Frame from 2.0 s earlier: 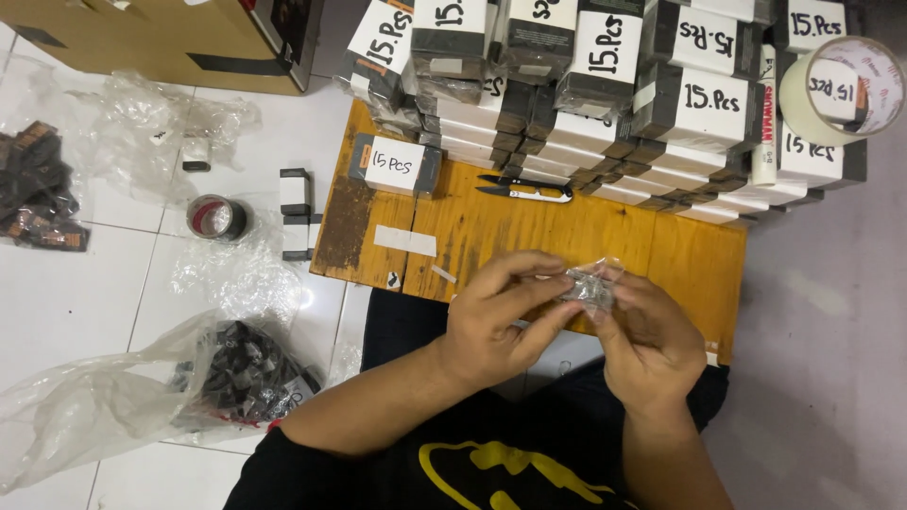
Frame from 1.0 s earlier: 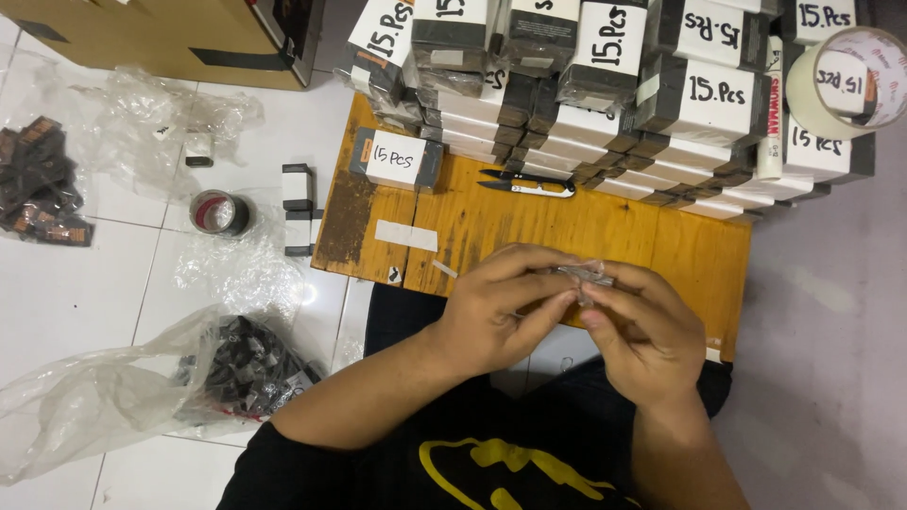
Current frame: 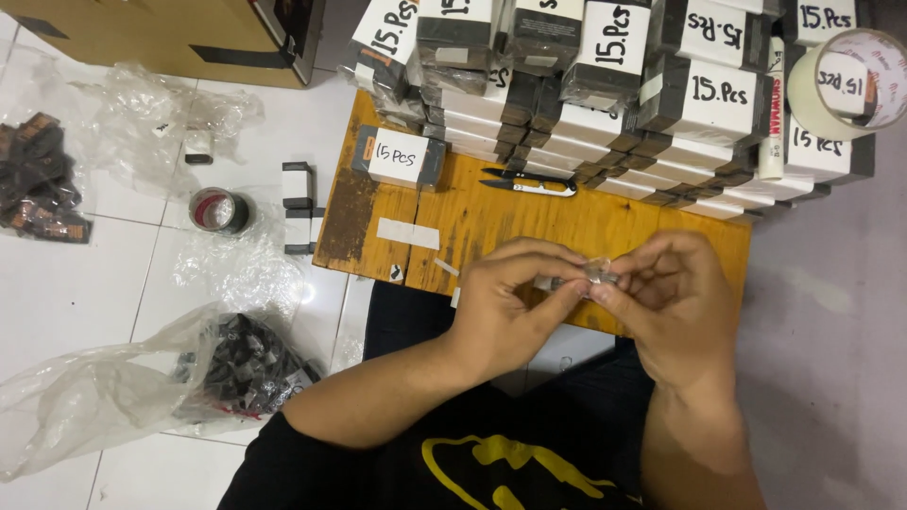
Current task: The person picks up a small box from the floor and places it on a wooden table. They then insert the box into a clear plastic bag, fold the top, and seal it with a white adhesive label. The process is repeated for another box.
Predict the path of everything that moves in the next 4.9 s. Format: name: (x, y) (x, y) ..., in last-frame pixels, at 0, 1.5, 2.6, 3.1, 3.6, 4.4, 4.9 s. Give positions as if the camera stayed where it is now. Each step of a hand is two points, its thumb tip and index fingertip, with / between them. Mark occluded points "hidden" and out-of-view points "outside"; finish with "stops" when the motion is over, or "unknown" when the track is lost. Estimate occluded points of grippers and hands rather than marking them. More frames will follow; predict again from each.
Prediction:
right hand: (594, 292)/(621, 256) (596, 279)/(610, 271) (593, 288)/(607, 275) (595, 270)/(605, 275) (588, 283)/(606, 270) (603, 273)/(597, 272) (593, 285)/(593, 277)

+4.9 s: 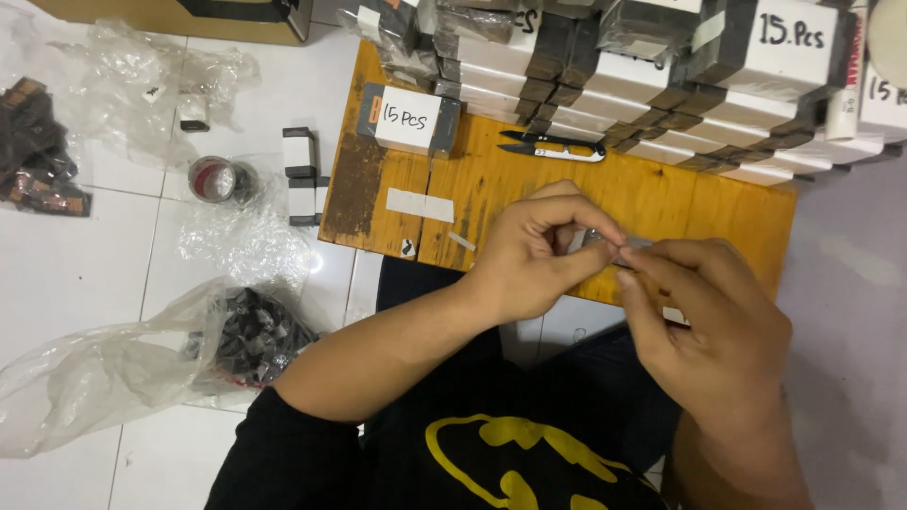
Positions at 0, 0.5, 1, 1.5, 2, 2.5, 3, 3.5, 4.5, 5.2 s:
small dark box in clear plastic bag: (607, 246) (609, 250) (610, 251) (611, 252) (620, 248) (620, 263) (619, 251) (627, 255) (629, 263) (629, 265)
small white adhesive label: (675, 315) (675, 315) (675, 315) (675, 315) (675, 315) (675, 315) (675, 315) (675, 315) (682, 356) (668, 312)
left hand: (620, 247)/(621, 240) (616, 259)/(625, 244) (611, 270)/(620, 253) (611, 267)/(621, 263) (629, 291)/(637, 265) (636, 276)/(654, 244) (633, 270)/(646, 249) (640, 268)/(645, 257) (624, 279)/(654, 261) (627, 287)/(652, 268)
right hand: (626, 262)/(628, 253) (613, 261)/(629, 263) (628, 260)/(626, 266) (643, 267)/(640, 271) (634, 270)/(642, 267) (608, 311)/(628, 272) (616, 325)/(639, 264) (715, 342)/(711, 341) (673, 357)/(669, 363) (659, 326)/(686, 321)

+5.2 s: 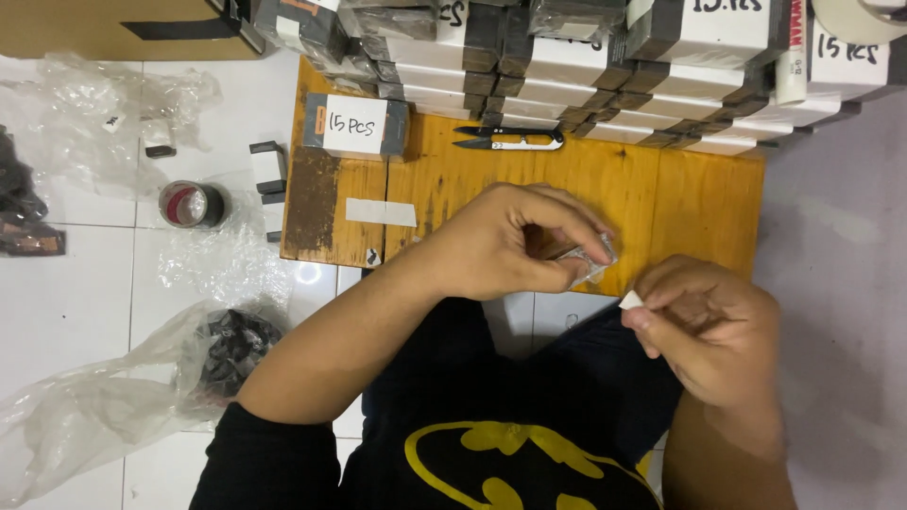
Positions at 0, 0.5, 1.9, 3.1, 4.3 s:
small dark box in clear plastic bag: (585, 256) (582, 259) (576, 260) (574, 265) (566, 240)
small white adhesive label: (631, 300) (606, 293) (603, 268) (593, 272) hidden
left hand: (587, 278)/(606, 258) (583, 279)/(607, 257) (582, 277)/(604, 256) (577, 281)/(619, 247) (522, 261)/(548, 226)
right hand: (625, 315)/(650, 308) (606, 296)/(638, 285) (585, 275)/(639, 287) (584, 275)/(593, 259) (647, 301)/(675, 245)

